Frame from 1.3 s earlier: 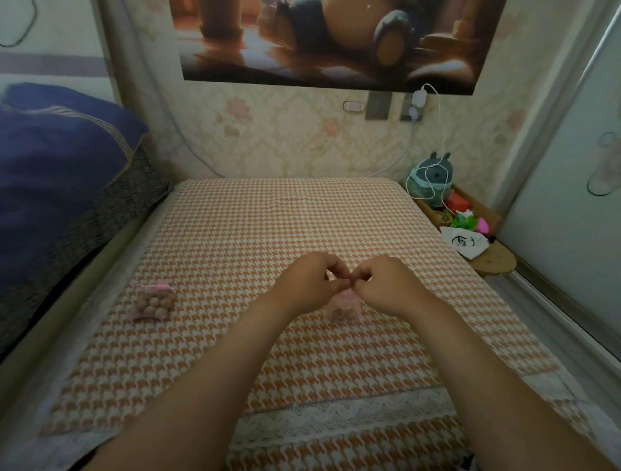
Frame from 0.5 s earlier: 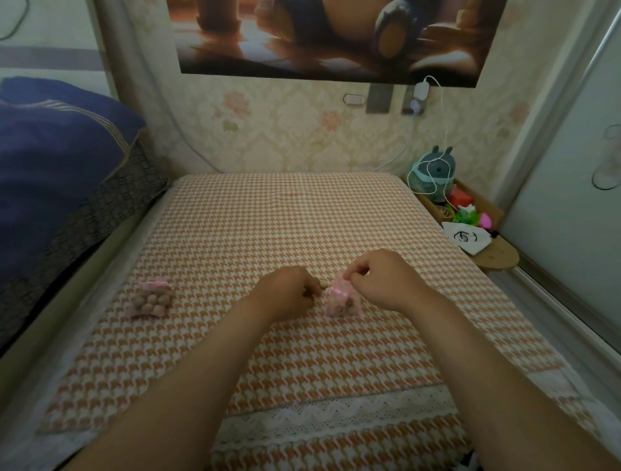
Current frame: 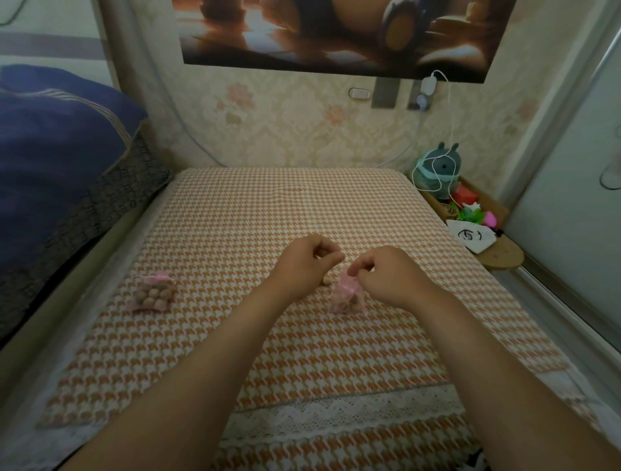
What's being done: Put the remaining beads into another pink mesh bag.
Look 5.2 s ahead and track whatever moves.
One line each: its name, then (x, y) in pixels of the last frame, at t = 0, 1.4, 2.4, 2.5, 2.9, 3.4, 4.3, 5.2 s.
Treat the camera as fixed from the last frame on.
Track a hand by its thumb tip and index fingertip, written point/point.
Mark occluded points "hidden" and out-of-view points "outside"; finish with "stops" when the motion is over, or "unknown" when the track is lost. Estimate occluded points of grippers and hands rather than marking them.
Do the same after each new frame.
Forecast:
pink mesh drawstring bag: (346, 295) (279, 277) (268, 289) stops
left hand: (342, 255)/(338, 255) (272, 256)/(278, 265) (265, 268)/(273, 266) (263, 265)/(272, 264) (267, 266)/(275, 262) (263, 268)/(277, 260) (266, 262)/(274, 258) (262, 261)/(274, 264)
right hand: (360, 272)/(345, 276) (331, 276)/(320, 266) (264, 263)/(259, 261) (274, 255)/(265, 253) (325, 271)/(309, 259) (290, 247)/(289, 242) (310, 266)/(301, 263) (266, 254)/(268, 250)

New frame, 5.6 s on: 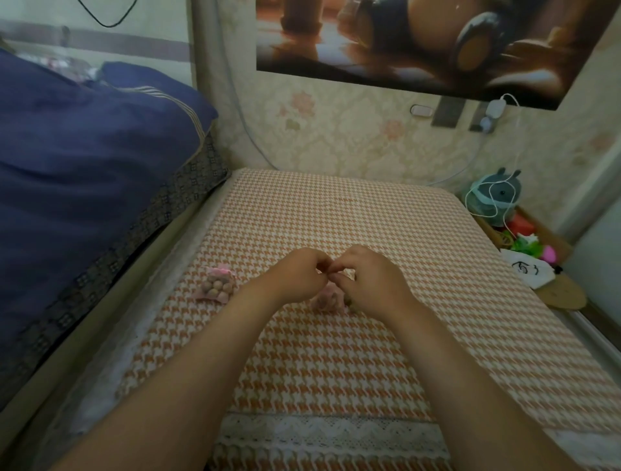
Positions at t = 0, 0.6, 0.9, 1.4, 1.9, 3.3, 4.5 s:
pink mesh drawstring bag: (329, 298) (360, 292) (389, 303) (406, 310) (414, 303) (385, 298) (385, 300)
left hand: (326, 274)/(339, 273) (348, 256)/(359, 258) (365, 294)/(376, 292) (368, 299)/(375, 294) (385, 294)/(387, 297) (364, 307)/(358, 306) (358, 270)/(364, 268)
right hand: (328, 272)/(324, 271) (377, 271)/(391, 290) (407, 280)/(418, 300) (419, 285)/(434, 308) (429, 279)/(422, 292) (403, 279)/(383, 280) (403, 279)/(388, 280)

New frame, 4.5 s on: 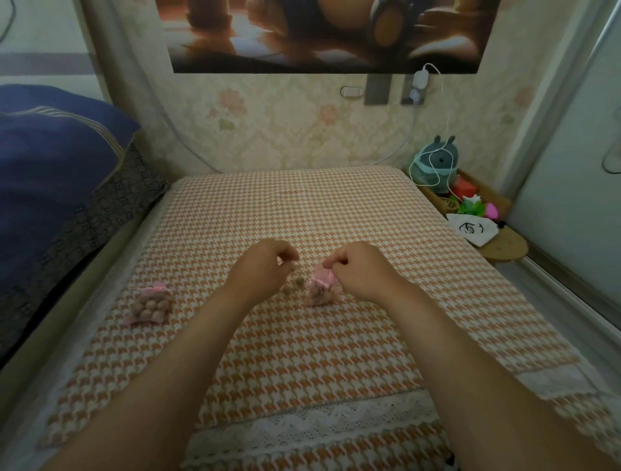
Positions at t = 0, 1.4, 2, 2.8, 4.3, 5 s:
pink mesh drawstring bag: (323, 286) (321, 286) (263, 283) (249, 289) (257, 281) (254, 284)
left hand: (293, 261)/(299, 259) (323, 258)/(306, 279) (261, 264)/(267, 266) (239, 265)/(253, 268) (262, 283)/(263, 256) (247, 260)/(252, 265)
right hand: (337, 262)/(323, 266) (331, 267)/(313, 269) (302, 272)/(294, 268) (241, 269)/(241, 265) (264, 276)/(262, 277) (291, 267)/(281, 258)

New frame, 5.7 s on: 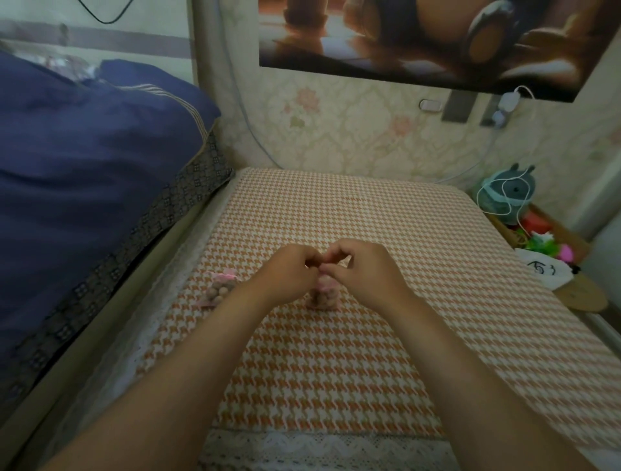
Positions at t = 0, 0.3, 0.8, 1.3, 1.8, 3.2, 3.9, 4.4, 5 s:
left hand: (319, 266)/(329, 269) (313, 264)/(328, 264) (318, 263)/(328, 263) (322, 265)/(329, 264) (321, 272)/(332, 268) (336, 300)/(331, 292) (329, 287)/(323, 291) (307, 290)/(306, 289) (289, 261)/(281, 282)
right hand: (322, 266)/(321, 263) (338, 267)/(321, 266) (360, 265)/(347, 251) (352, 279)/(343, 278) (326, 270)/(324, 263) (331, 283)/(316, 282) (334, 275)/(328, 259) (343, 278)/(352, 295) (363, 268)/(363, 286)

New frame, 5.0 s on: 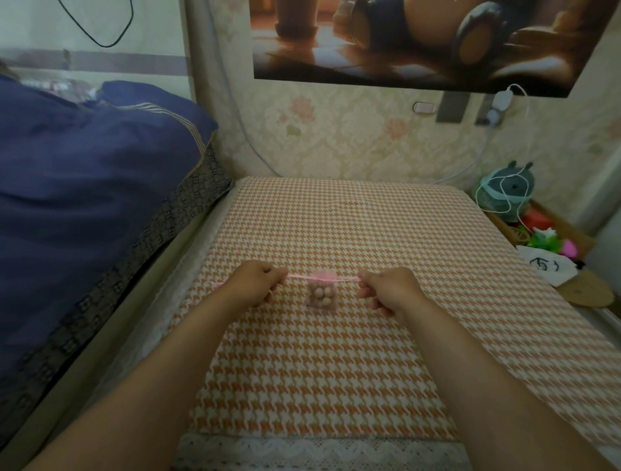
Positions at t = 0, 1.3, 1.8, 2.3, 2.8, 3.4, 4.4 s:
pink mesh drawstring bag: (322, 292) (321, 306) (327, 312) (334, 320) (335, 314) (335, 297) (330, 301)
left hand: (286, 269)/(279, 289) (304, 264)/(314, 289) (340, 284)/(337, 306) (334, 281)/(336, 300) (321, 279)/(330, 289) (338, 297)/(305, 310) (329, 285)/(333, 294)
right hand: (360, 272)/(360, 290) (358, 294)/(370, 316) (333, 271)/(332, 284) (323, 293)/(323, 291) (336, 286)/(340, 291) (351, 290)/(359, 298) (332, 286)/(333, 292)

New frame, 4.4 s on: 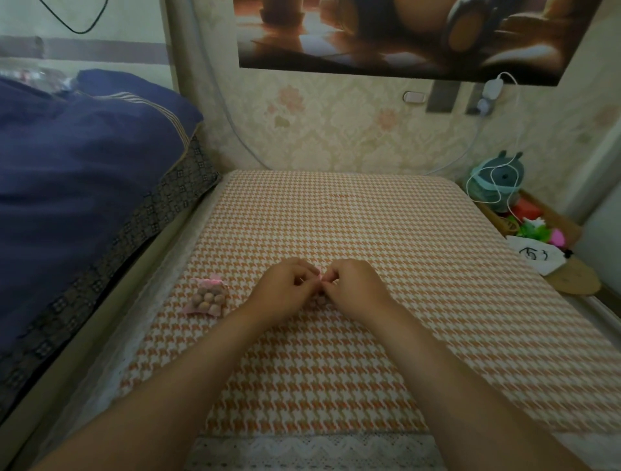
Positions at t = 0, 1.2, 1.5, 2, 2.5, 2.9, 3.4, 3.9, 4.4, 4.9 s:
pink mesh drawstring bag: (319, 295) (321, 309) (319, 313) (320, 308) (324, 307) (326, 308) (327, 311) (323, 317) stops
left hand: (319, 279)/(322, 288) (328, 295)/(328, 294) (323, 302)/(323, 301) (319, 287)/(323, 290) (323, 289)/(322, 282) (319, 284)/(323, 274) (322, 289)/(328, 290) (315, 294)/(313, 303) (307, 300)/(309, 290) (291, 304)/(291, 315)
right hand: (321, 280)/(322, 287) (320, 289)/(321, 289) (318, 293)/(315, 293) (324, 280)/(322, 280) (332, 277)/(328, 278) (327, 285)/(319, 280) (328, 290)/(325, 292) (327, 292)/(325, 294) (330, 290)/(330, 292) (335, 297)/(334, 292)

